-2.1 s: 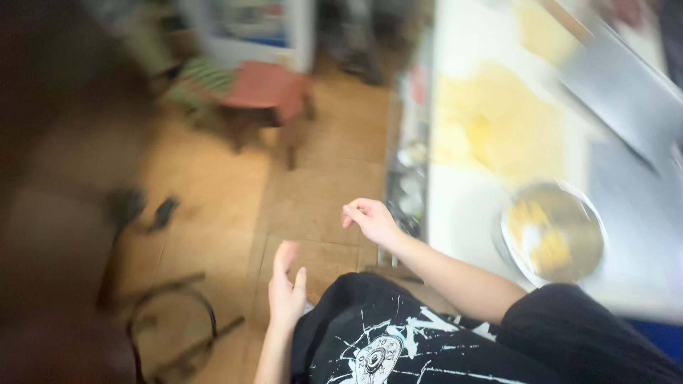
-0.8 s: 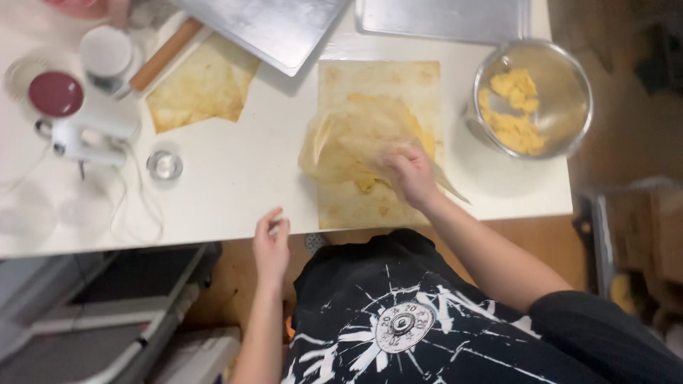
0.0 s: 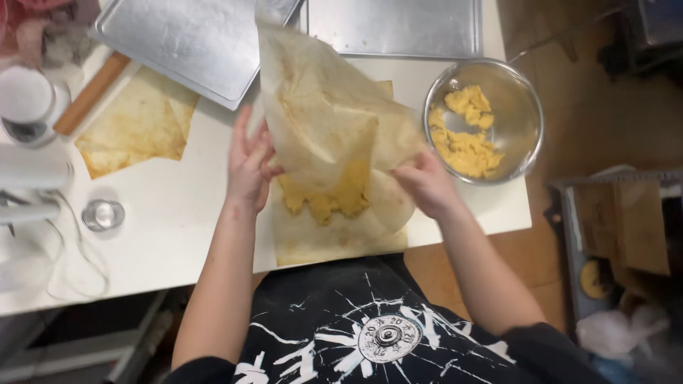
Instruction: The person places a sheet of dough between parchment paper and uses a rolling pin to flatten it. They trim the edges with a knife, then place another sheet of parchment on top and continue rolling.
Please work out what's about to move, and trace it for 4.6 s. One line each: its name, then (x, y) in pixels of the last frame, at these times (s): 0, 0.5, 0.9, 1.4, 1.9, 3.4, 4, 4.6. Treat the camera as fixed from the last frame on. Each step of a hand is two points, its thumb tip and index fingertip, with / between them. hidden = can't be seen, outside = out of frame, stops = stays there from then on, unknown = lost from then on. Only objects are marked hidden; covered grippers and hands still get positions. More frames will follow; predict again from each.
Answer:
large rectangular parchment sheet: (326, 123) (316, 144) (315, 142) (312, 142) (312, 138) (309, 155) stops
wooden rolling pin: (98, 85) (98, 85) (98, 85) (98, 85) (98, 85) (98, 85) (98, 85) (93, 53)
left hand: (264, 139)/(247, 114) (257, 190)/(256, 195) (268, 207)/(264, 210) (265, 194)/(261, 195) (258, 157)/(257, 159) (311, 172)/(301, 143) (154, 142)/(127, 123) (81, 89)/(63, 81)
right hand: (392, 168)/(393, 150) (378, 180)/(384, 158) (376, 192)/(384, 177) (375, 177)/(376, 174) (379, 168)/(380, 171) (309, 190)/(321, 151) (314, 191)/(323, 154) (281, 200)/(296, 177)

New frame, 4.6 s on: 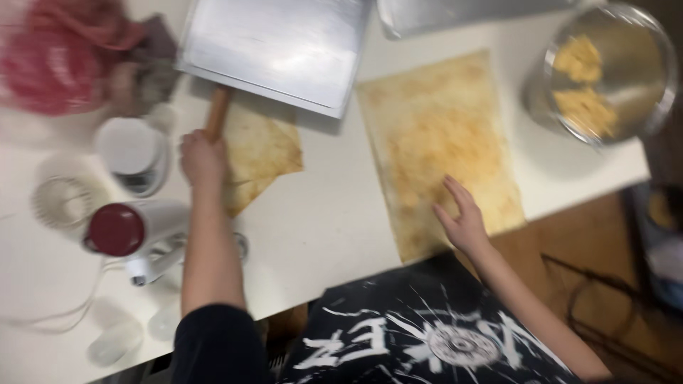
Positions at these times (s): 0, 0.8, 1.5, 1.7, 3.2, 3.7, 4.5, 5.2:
wooden rolling pin: (219, 107) (436, 184) (449, 187) (442, 187) (450, 162) (450, 168) (455, 168) (449, 152)
steel mixing bowl with dough: (608, 73) (608, 73) (616, 79) (672, 30) hidden hidden hidden hidden
left hand: (221, 144)/(206, 140) (380, 247)/(367, 233) (401, 231)/(392, 217) (399, 231)/(388, 217) (417, 143)/(391, 114) (418, 153)/(387, 128) (427, 164)/(389, 140) (422, 127)/(375, 107)
right hand: (437, 210)/(446, 184) (477, 199)/(485, 164) (636, 129)/(633, 122) outside (489, 130)/(515, 86) (486, 141)/(506, 101) (482, 142)/(503, 104) (472, 110)/(497, 70)

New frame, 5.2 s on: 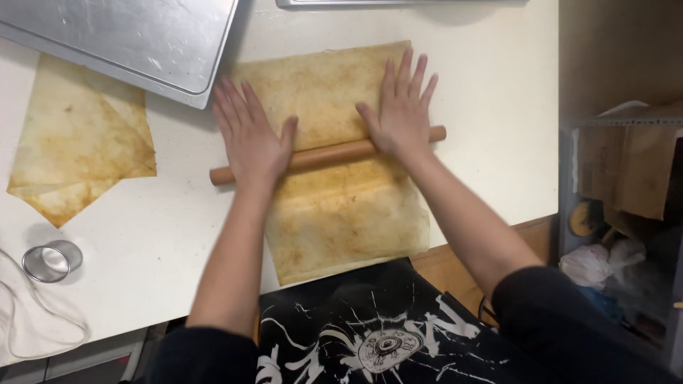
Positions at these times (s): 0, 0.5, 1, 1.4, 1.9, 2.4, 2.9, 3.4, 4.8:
wooden rolling pin: (329, 156) (336, 171) (343, 169) (348, 194) (347, 189) (341, 160) (343, 162) (343, 188) (337, 167)
left hand: (296, 123)/(240, 89) (313, 164)/(263, 130) (320, 167)/(287, 134) (333, 187)/(295, 147) (330, 200)/(289, 169) (319, 179)/(301, 148) (313, 179)/(281, 150) (314, 166)/(277, 126) (307, 160)/(277, 123)
right hand: (360, 110)/(394, 66) (369, 147)/(404, 102) (370, 165)/(391, 122) (365, 185)/(392, 136) (365, 197)/(390, 149) (364, 153)/(376, 118) (371, 168)/(390, 132) (358, 159)/(388, 108) (365, 151)/(391, 106)

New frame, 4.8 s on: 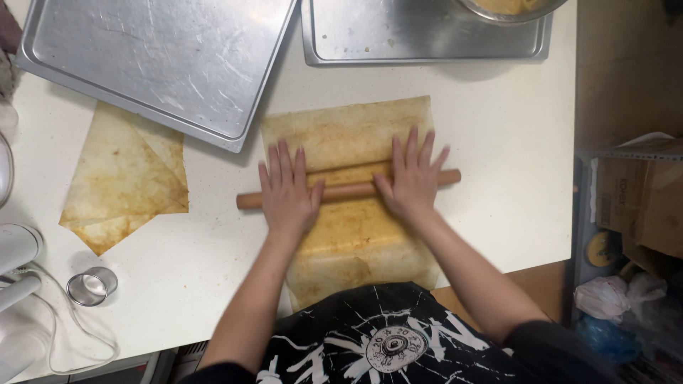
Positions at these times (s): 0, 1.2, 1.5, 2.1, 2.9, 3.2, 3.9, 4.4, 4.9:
wooden rolling pin: (348, 190) (350, 170) (349, 156) (346, 169) (354, 150) (357, 205) (351, 192) stops
left hand: (321, 181)/(296, 149) (310, 163)/(275, 132) (307, 133)/(270, 100) (312, 166)/(268, 135) (322, 108)/(281, 71) (337, 218)/(295, 185) (335, 217)/(297, 188) (316, 154)/(286, 123) (326, 167)/(296, 131)
right hand: (374, 176)/(397, 136) (378, 153)/(404, 111) (373, 125)/(400, 85) (370, 151)/(397, 109) (375, 92)/(408, 51) (375, 201)/(404, 157) (366, 205)/(394, 162) (359, 150)/(383, 111) (357, 158)/(382, 113)

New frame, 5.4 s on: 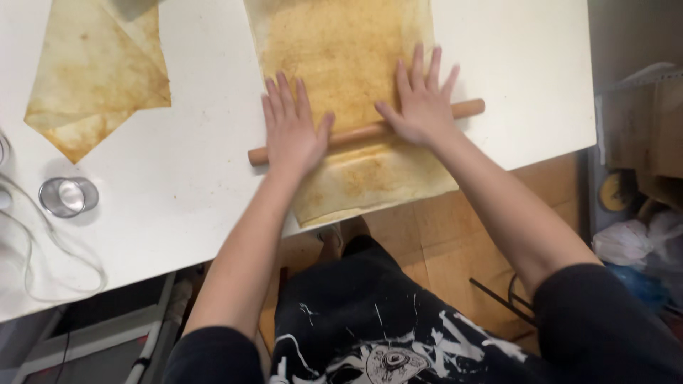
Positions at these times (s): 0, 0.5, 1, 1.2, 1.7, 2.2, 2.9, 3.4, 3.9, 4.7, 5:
wooden rolling pin: (366, 132) (363, 146) (368, 169) (368, 176) (364, 161) (369, 157) (371, 203) (364, 220) (376, 179) (249, 163) (224, 155)
left hand: (332, 113)/(293, 75) (341, 153)/(304, 120) (338, 147)/(303, 112) (346, 181)/(315, 147) (349, 154)/(318, 118) (352, 129)/(318, 92) (352, 183)/(326, 153) (307, 162)/(297, 142) (324, 200)/(322, 179) (233, 201)/(217, 190) (224, 199)/(206, 193)
right hand: (373, 102)/(400, 57) (377, 149)/(401, 102) (374, 130)/(407, 80) (379, 165)/(408, 118) (375, 135)/(408, 89) (378, 111)/(412, 69) (386, 199)/(396, 164) (386, 208)/(392, 182) (427, 178)/(427, 163) (439, 186)/(451, 174) (458, 172)/(469, 161)

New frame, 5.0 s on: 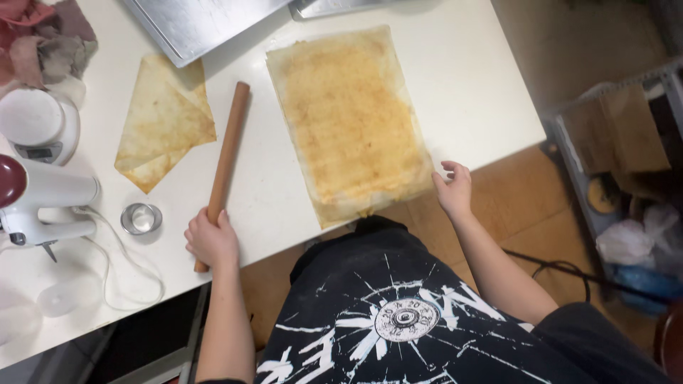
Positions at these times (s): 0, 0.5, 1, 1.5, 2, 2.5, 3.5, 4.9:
large rectangular parchment sheet: (348, 126) (348, 126) (365, 135) (362, 129) (357, 113) (354, 119) (350, 99) (350, 99)
wooden rolling pin: (223, 175) (209, 195) (209, 195) (209, 195) (209, 195) (209, 195) (359, 136) (360, 152)
left hand: (224, 214)/(208, 210) (277, 79)/(258, 77) (278, 74)/(275, 82) (276, 70)/(280, 76) (264, 62)/(267, 65) (263, 47)/(260, 51) (349, 151)/(350, 131) (329, 137)/(286, 112)
right hand: (435, 175)/(444, 164) (426, 49)/(433, 42) (408, 46)/(416, 51) (415, 37)/(411, 46) (423, 20)/(418, 29) (404, 15)/(404, 21) (396, 137)/(394, 111) (386, 125)/(404, 83)

